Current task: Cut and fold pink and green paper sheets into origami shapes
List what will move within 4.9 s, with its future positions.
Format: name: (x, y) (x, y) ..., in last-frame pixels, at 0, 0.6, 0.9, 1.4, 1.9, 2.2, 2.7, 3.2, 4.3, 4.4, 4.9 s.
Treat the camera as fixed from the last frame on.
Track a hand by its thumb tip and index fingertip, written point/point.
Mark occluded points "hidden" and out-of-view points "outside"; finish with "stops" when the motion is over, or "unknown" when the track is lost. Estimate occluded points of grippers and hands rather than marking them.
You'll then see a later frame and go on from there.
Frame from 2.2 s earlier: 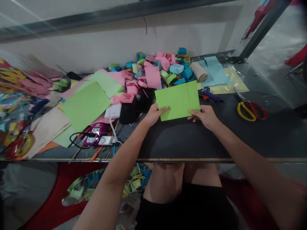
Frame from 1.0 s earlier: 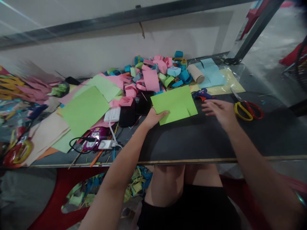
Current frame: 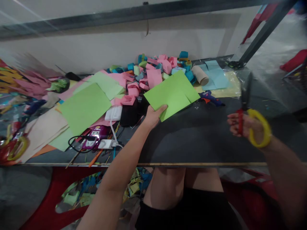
bright green folded paper sheet: (172, 95) (163, 91) (164, 91) (165, 90) (176, 94) (180, 97) (182, 96) (180, 91) (184, 96) (183, 97) (181, 101)
scissors with yellow and red handles: (248, 115) (194, 110) (194, 110) (197, 112) (219, 101) (225, 101) (224, 104) (222, 103) (211, 105) (211, 105) (208, 106)
left hand: (167, 106)/(164, 101) (160, 102)/(156, 99) (162, 103)/(157, 100) (162, 103)/(157, 101) (173, 107)/(168, 106) (175, 110)/(171, 108) (172, 111)/(172, 109) (187, 105)/(185, 111) (187, 111)/(185, 114) (187, 112)/(185, 116) (188, 114)/(186, 119)
right hand: (238, 116)/(231, 121) (189, 119)/(193, 119) (192, 117)/(192, 120) (195, 120)/(195, 120) (196, 101)/(200, 102) (203, 100)/(207, 103) (196, 104)/(207, 106) (198, 102)/(202, 103) (188, 113)/(191, 109) (188, 114)/(191, 110) (187, 117)/(189, 112)

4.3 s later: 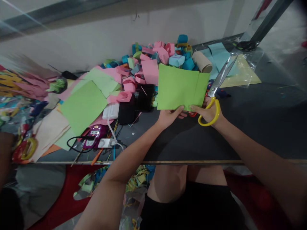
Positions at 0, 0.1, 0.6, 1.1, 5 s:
bright green folded paper sheet: (182, 88) (182, 90) (180, 95) (162, 87) hidden
scissors with yellow and red handles: (213, 98) (213, 98) (210, 99) (208, 96) (191, 111)
left hand: (187, 105)/(185, 108) (187, 106)/(185, 110) (188, 108)/(186, 114) (175, 96)/(177, 103) unknown
right hand: (187, 108)/(191, 103) (187, 108)/(191, 103) (186, 112)/(189, 106) (196, 97)/(198, 104) (181, 118)/(195, 120)

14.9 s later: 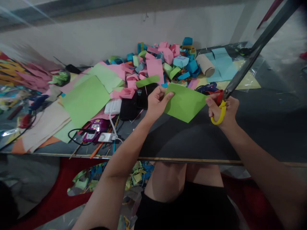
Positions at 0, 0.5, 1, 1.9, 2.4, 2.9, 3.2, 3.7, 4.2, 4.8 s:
bright green folded paper sheet: (185, 102) (186, 104) (190, 106) (180, 107) (178, 99) (180, 104) (183, 105) (187, 104) (190, 92) (185, 98)
scissors with yellow and red handles: (224, 100) (226, 98) (257, 99) (256, 117) stops
small pale green paper piece: hidden hidden hidden hidden (173, 119) (173, 119) (173, 119) (175, 123) (153, 97) (148, 95)
left hand: (173, 93)/(167, 96) (180, 103)/(176, 102) (176, 109)/(184, 107) (171, 108)/(171, 85) (166, 94)/(160, 91) (172, 105)/(168, 103) (172, 114)/(168, 106) (176, 113)/(173, 112) (142, 94)/(137, 90) (172, 92)/(172, 96)
right hand: (204, 98)/(207, 99) (209, 97)/(209, 97) (252, 105)/(258, 106) (194, 110)/(192, 112) (194, 123)/(192, 122) (186, 122)/(184, 122) (192, 106)/(197, 108) (193, 102)/(195, 105) (207, 93)/(206, 94) (200, 100)/(199, 100)

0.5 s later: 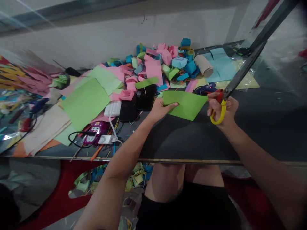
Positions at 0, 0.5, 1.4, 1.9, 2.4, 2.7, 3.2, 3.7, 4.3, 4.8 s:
bright green folded paper sheet: (185, 105) (189, 107) (179, 108) (177, 100) (179, 105) (182, 106) (186, 105) (188, 92) (183, 99) (184, 100)
scissors with yellow and red handles: (224, 99) (255, 99) (255, 117) stops
small pale green paper piece: hidden hidden hidden (173, 120) (173, 120) (173, 120) (175, 124) (153, 98) (147, 97) (143, 91)
left hand: (179, 104)/(176, 103) (175, 110)/(183, 108) (170, 109)/(170, 86) (165, 96)/(160, 92) (171, 106)/(167, 104) (171, 115)/(168, 107) (175, 114)/(172, 112) (141, 96)/(137, 92) (171, 94)/(171, 97) (175, 100)/(175, 96)
right hand: (208, 98)/(207, 98) (251, 104)/(257, 105) (193, 111)/(191, 112) (194, 123)/(191, 123) (186, 123)/(183, 123) (191, 107)/(196, 109) (192, 103)/(195, 105) (206, 93)/(204, 95) (198, 100)/(198, 101) (197, 100)/(199, 104)

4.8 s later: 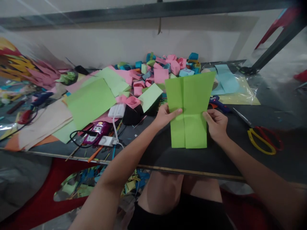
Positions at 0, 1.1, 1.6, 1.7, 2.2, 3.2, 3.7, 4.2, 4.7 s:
bright green folded paper sheet: (189, 111) (193, 124) (202, 137) (202, 137) (202, 137) (196, 138) (197, 139) (184, 137) (156, 126)
small pale green paper piece: (151, 97) (125, 106) stops
left hand: (182, 110)/(180, 105) (168, 97)/(179, 103) (181, 117)/(182, 118) (181, 118)/(182, 118) (181, 115)/(182, 115) (181, 116)/(180, 115) (179, 113)/(179, 114) (175, 108)/(175, 110) (180, 112)/(185, 109)
right hand: (202, 112)/(203, 115) (200, 114)/(200, 114) (192, 118)/(190, 116) (189, 118)/(186, 114) (186, 118)/(189, 111) (217, 130)/(225, 121) (235, 133)/(246, 128) (200, 129)/(190, 114) (177, 135)/(176, 138)

